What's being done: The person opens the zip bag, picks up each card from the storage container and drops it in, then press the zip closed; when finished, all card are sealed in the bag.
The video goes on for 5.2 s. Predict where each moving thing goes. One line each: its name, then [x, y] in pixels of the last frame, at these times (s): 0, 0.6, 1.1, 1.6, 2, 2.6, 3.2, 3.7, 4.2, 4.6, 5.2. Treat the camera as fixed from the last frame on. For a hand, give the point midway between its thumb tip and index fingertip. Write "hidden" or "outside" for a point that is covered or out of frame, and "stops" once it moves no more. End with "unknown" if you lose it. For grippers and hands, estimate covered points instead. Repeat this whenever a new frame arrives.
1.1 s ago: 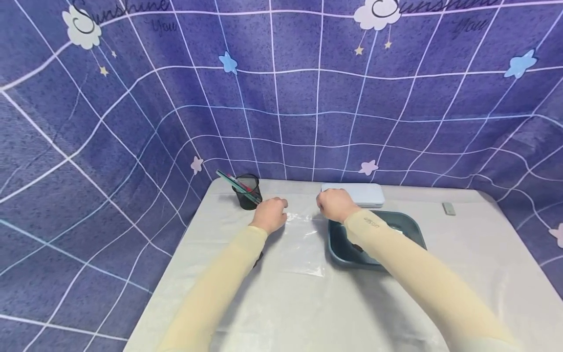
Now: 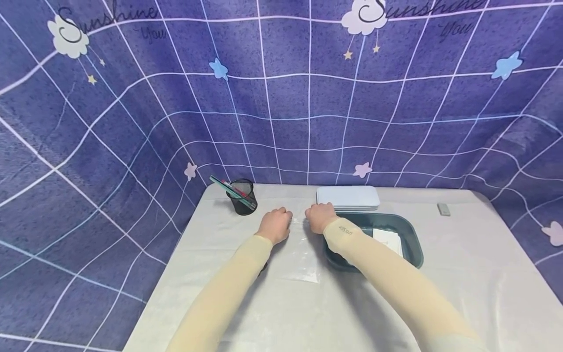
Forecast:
clear plastic zip bag: [298, 250] [298, 250] [297, 237] [301, 215] [299, 217] [295, 230] [301, 232] stops
left hand: [283, 224] [280, 220] [281, 208] [283, 201] [281, 214] [279, 228] [293, 228] [291, 229] [295, 230] [294, 235] [285, 242]
right hand: [306, 221] [304, 219] [304, 209] [308, 203] [306, 220] [305, 231] [306, 234] [301, 236] [294, 228] [297, 233] [303, 233]

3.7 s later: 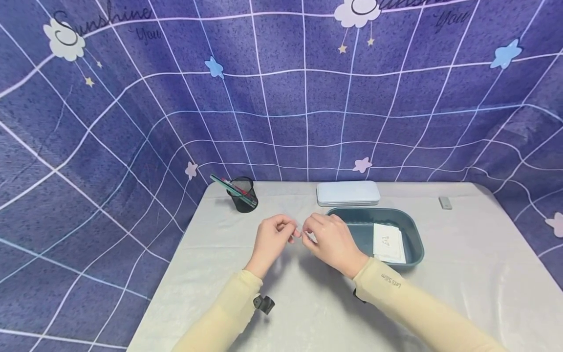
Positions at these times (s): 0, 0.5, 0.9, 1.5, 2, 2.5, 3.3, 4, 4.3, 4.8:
clear plastic zip bag: [299, 231] [297, 232] [299, 231] [298, 230] [299, 230] [296, 226] [293, 214] [294, 214] [295, 219] [297, 232]
left hand: [289, 226] [293, 226] [293, 232] [284, 238] [275, 241] [277, 236] [273, 209] [268, 212] [269, 220] [271, 237]
right hand: [299, 232] [292, 224] [295, 229] [301, 229] [309, 218] [304, 220] [298, 208] [307, 210] [310, 213] [316, 230]

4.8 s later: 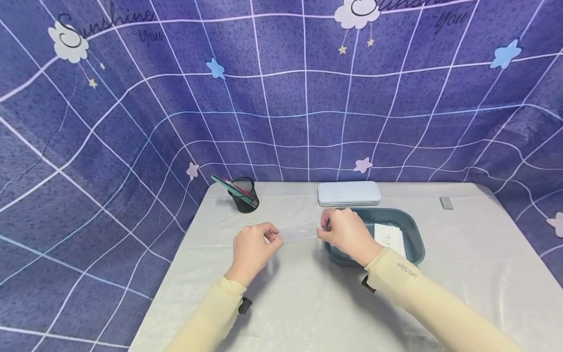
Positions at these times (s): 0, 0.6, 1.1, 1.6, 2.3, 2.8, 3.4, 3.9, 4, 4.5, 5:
clear plastic zip bag: [297, 232] [298, 235] [300, 235] [304, 235] stops
left hand: [272, 236] [272, 242] [281, 236] [287, 234] [292, 231] [288, 230] stops
right hand: [316, 230] [315, 234] [311, 231] [316, 228] [318, 229] [322, 228] [370, 217] [381, 236] [380, 238] [377, 242] [375, 239]

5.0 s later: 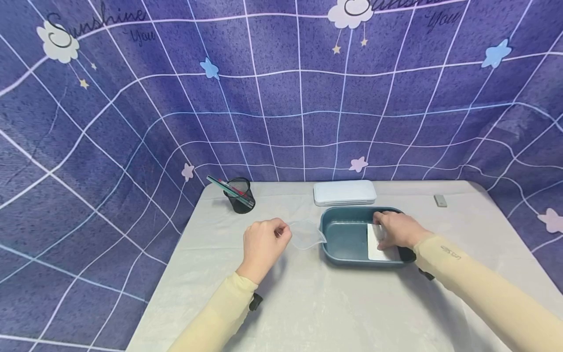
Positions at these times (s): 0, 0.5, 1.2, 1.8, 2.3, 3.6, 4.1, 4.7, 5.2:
white paper card: [379, 240] [380, 236] [376, 234] [347, 218] [319, 223] [307, 231] [304, 235] stops
right hand: [371, 237] [376, 224] [372, 226] [352, 214] [324, 223] [300, 231] [304, 235] [305, 233] [323, 216]

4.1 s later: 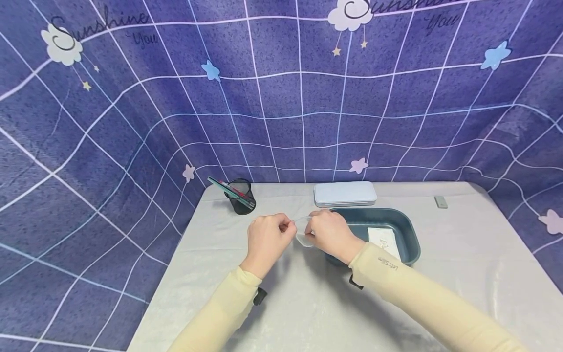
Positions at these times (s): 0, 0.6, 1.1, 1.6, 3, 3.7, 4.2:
white paper card: [383, 242] [383, 242] [383, 242] [383, 242] [380, 241] [381, 235] [374, 229]
right hand: [305, 236] [305, 234] [324, 217] [358, 217] [374, 235] [378, 224] [374, 224]

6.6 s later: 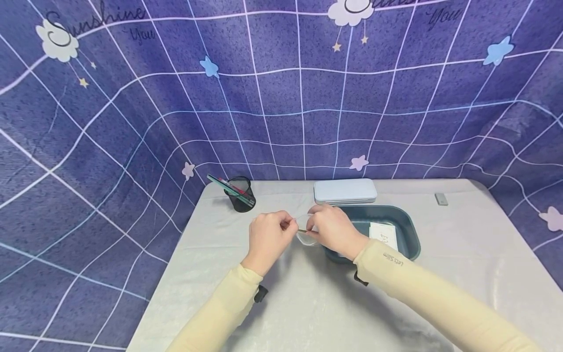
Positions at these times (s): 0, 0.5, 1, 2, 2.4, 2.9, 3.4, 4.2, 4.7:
white paper card: [383, 237] [383, 237] [383, 237] [383, 237] [383, 237] [381, 238] [380, 236] [367, 227] [343, 221]
right hand: [302, 232] [302, 232] [307, 226] [372, 225] [374, 238] [374, 236] [374, 226] [365, 221] [346, 217]

